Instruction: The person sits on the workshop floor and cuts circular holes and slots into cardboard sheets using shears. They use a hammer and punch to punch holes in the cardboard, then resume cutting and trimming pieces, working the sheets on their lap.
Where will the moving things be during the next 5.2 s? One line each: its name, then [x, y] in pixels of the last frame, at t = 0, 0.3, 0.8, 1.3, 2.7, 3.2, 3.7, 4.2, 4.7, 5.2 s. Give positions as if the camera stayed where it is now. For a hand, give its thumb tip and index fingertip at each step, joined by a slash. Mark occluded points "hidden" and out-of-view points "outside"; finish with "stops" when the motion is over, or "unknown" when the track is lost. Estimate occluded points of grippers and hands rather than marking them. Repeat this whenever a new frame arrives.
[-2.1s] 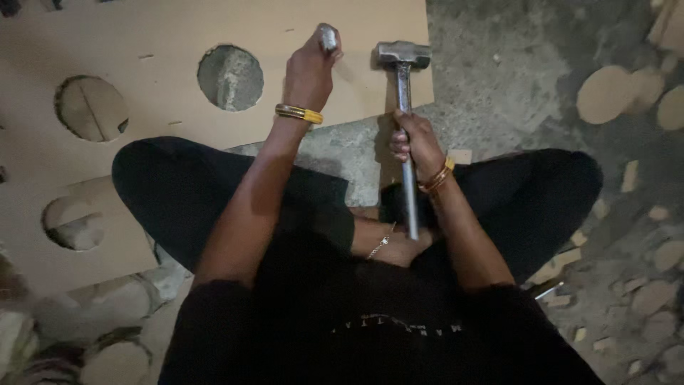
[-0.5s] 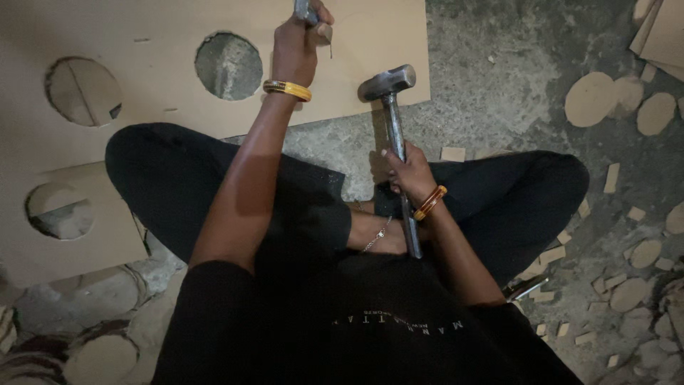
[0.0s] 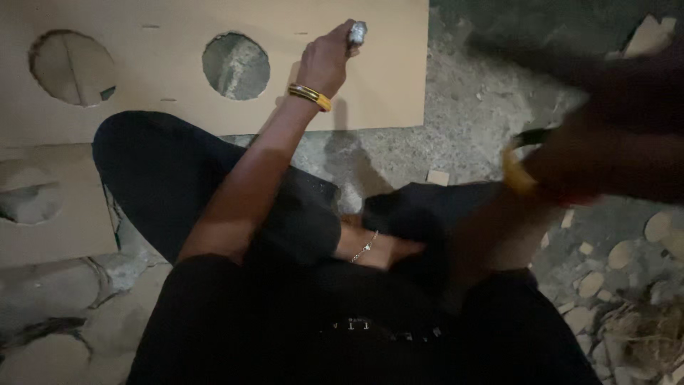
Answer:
steel sledge hammer: [598, 77] [418, 79] [394, 141] [396, 141] [406, 105] [399, 152] [584, 119] [398, 147] [397, 157] [646, 49]
steel chisel punch: [356, 37] [342, 23] [323, 25] [321, 29] [342, 12] [328, 17] [375, 15] [342, 12] [348, 17] [392, 20]
left hand: [346, 44]/[352, 20] [342, 37]/[349, 31] [324, 14]/[325, 14] [327, 26]/[329, 27] [351, 17]/[349, 13] [337, 12]/[340, 9] [371, 22]/[375, 7] [352, 9]/[354, 6] [355, 10]/[356, 9] [386, 26]/[392, 21]
right hand: [676, 102]/[664, 82] [400, 122]/[405, 121] [382, 164]/[386, 170] [381, 164]/[385, 169] [391, 145]/[397, 147] [385, 172]/[387, 174] [648, 95]/[617, 115] [389, 163]/[392, 170] [387, 181]/[387, 179] outside/[682, 115]

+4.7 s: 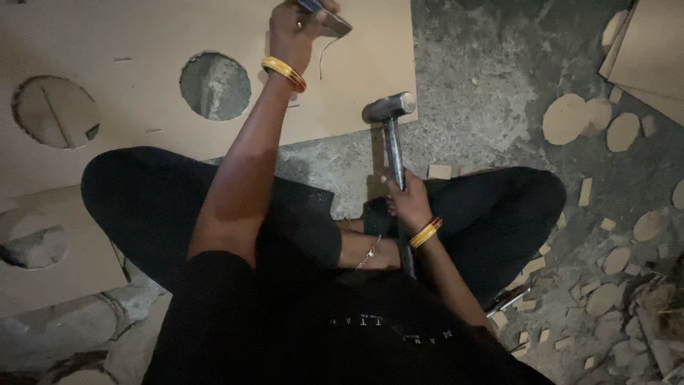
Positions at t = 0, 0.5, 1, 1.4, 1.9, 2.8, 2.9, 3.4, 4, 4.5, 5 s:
steel sledge hammer: [394, 152] [645, 15] [407, 142] [393, 151] outside [391, 157] [390, 159] [593, 148] [422, 148] [397, 161] outside
steel chisel punch: [324, 15] [370, 12] [327, 7] [342, 10] [382, 23] [335, 17] [341, 20] [382, 31] [376, 11] [362, 26] [396, 52]
left hand: [330, 7]/[331, 5] [365, 18]/[370, 12] [335, 5]/[339, 2] [347, 11]/[351, 5] [382, 30]/[386, 24] outside/[326, 13] outside/[336, 14] [411, 20]/[384, 37] outside/[382, 5] [387, 0]/[374, 23] [422, 46]/[397, 59]
right hand: [387, 178]/[387, 175] outside [395, 160]/[394, 174] [384, 172]/[386, 181] outside [379, 180]/[384, 193] [382, 178]/[384, 188] [626, 128]/[623, 112] [404, 178]/[407, 180] [385, 184]/[389, 183] outside

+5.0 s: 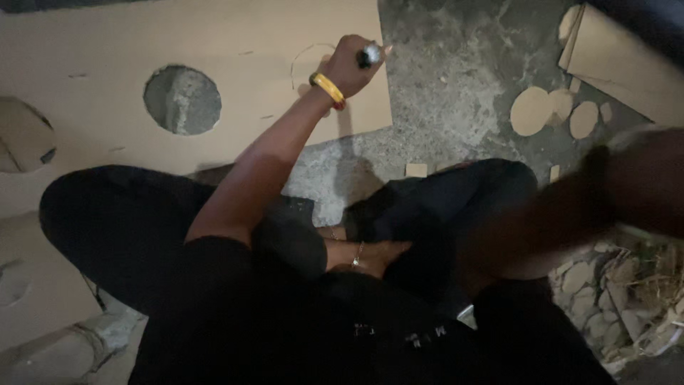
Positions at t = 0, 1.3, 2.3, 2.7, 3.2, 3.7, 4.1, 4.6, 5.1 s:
steel sledge hammer: [652, 24] hidden [487, 110] [614, 196] [384, 175] [612, 138] [506, 125] [391, 179] [470, 139]
steel chisel punch: [368, 57] [375, 67] [373, 69] [376, 78] [341, 60] [364, 80] [371, 86] [343, 70] [354, 90]
left hand: [393, 49]/[369, 63] [402, 63]/[374, 74] [395, 73]/[375, 73] [398, 83]/[368, 91] [371, 27]/[351, 54] [388, 83]/[360, 92] [393, 85]/[364, 95] [373, 66]/[348, 83] [380, 100]/[346, 105]
right hand: outside outside [469, 176]/[456, 176] [502, 161]/[520, 144] [372, 194]/[380, 201] [538, 177]/[529, 177] [450, 164]/[460, 152] [377, 202]/[386, 212] [435, 186]/[429, 194]

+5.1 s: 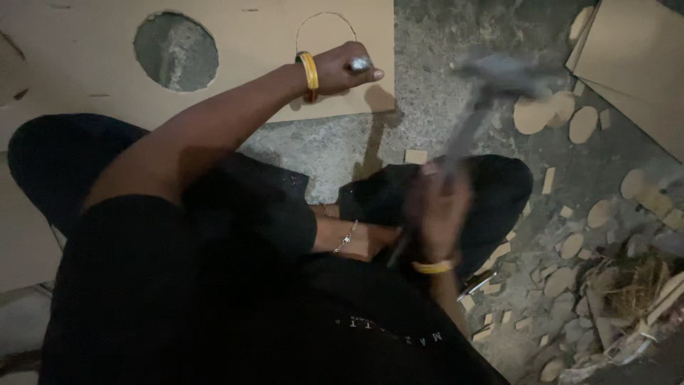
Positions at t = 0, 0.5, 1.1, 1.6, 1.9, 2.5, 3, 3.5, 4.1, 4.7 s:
steel sledge hammer: [472, 123] [431, 115] [379, 153] [375, 154] [378, 150] [551, 87] [378, 148] [541, 77] [384, 133] [379, 157]
steel chisel punch: [358, 65] [345, 66] [254, 21] [276, 13] [288, 22] [276, 53] [268, 58] [310, 68] [306, 61] [286, 78]
left hand: [383, 78]/[348, 81] [382, 70]/[354, 74] outside/[251, 10] outside/[243, 41] [292, 11]/[294, 31] [348, 25]/[329, 50] outside/[296, 2] [343, 23]/[331, 51] [356, 28]/[337, 47] outside/[296, 29]
right hand: [432, 169]/[425, 177] [496, 184]/[515, 175] [369, 174]/[372, 180] [369, 178]/[369, 187] [366, 172]/[372, 182] [534, 101]/[540, 96] [368, 176]/[370, 178] [464, 140]/[465, 149] [368, 179]/[374, 182] [364, 180]/[372, 186]

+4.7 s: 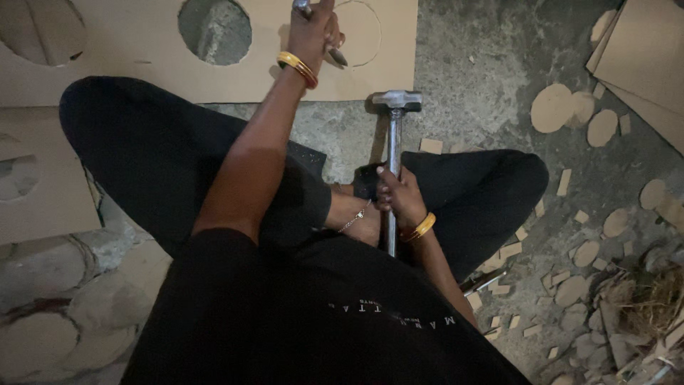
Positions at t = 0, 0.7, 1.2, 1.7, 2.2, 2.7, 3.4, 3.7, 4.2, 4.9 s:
steel sledge hammer: [394, 148] [597, 107] [431, 109] [429, 119] [589, 143] [454, 144] [431, 35] [508, 10] [552, 155] [589, 279]
steel chisel punch: [321, 33] [359, 44] [354, 29] [340, 28] [372, 57] [391, 85] [377, 132] stops
long cardboard sheet with round holes: [210, 27] [210, 27] [210, 27] [210, 27] [210, 27] [210, 27] outside outside [328, 22] [416, 138]
large metal shears: [483, 282] [483, 282] [483, 282] [483, 282] [483, 282] [483, 282] [483, 282] [483, 282] [483, 282] [471, 303]
left hand: outside/[326, 19] [385, 26]/[381, 37] [388, 13]/[373, 37] outside/[353, 33] [394, 37]/[386, 53] [413, 91]/[413, 76] [277, 81]/outside [287, 68]/outside [293, 121]/[286, 29] [397, 216]/[418, 147]
right hand: [379, 169]/[386, 176] [627, 122]/[638, 110] [412, 160]/[419, 168] [402, 168]/[408, 175] [527, 130]/[544, 125] [428, 172]/[429, 178] [393, 72]/[396, 73] [476, 63]/[483, 50] [532, 253]/[554, 257] [412, 302]/[416, 311]

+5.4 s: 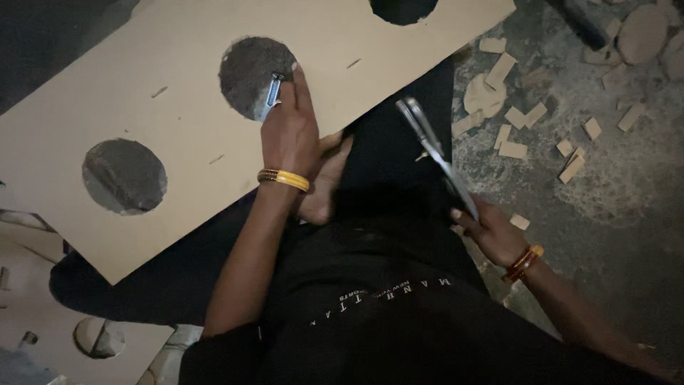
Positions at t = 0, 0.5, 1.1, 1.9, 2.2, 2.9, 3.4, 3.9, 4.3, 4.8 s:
long cardboard sheet with round holes: [251, 77] [266, 82] [271, 88] [273, 91] [272, 88] [278, 102] [278, 94] [276, 83] stops
large metal shears: [438, 158] [433, 148] [431, 147] [433, 145] [431, 144] [428, 143] [431, 142] [425, 150] [425, 144] [422, 142]
left hand: [338, 136]/[290, 65] [348, 148]/[304, 73] [355, 153]/[309, 79] [357, 154]/[314, 81] [359, 157]/[313, 80] [365, 162]/[323, 91] [366, 158]/[322, 87] [363, 143]/[315, 72] [370, 143]/[324, 73] [372, 145]/[326, 71]
right hand: [453, 210]/[455, 193] [443, 200]/[445, 193] [446, 203]/[446, 187] [446, 196]/[452, 196] [444, 193]/[455, 193] [448, 194]/[463, 212] [447, 189]/[464, 210] [439, 201]/[443, 187] [445, 199]/[444, 193] [435, 191]/[451, 210]

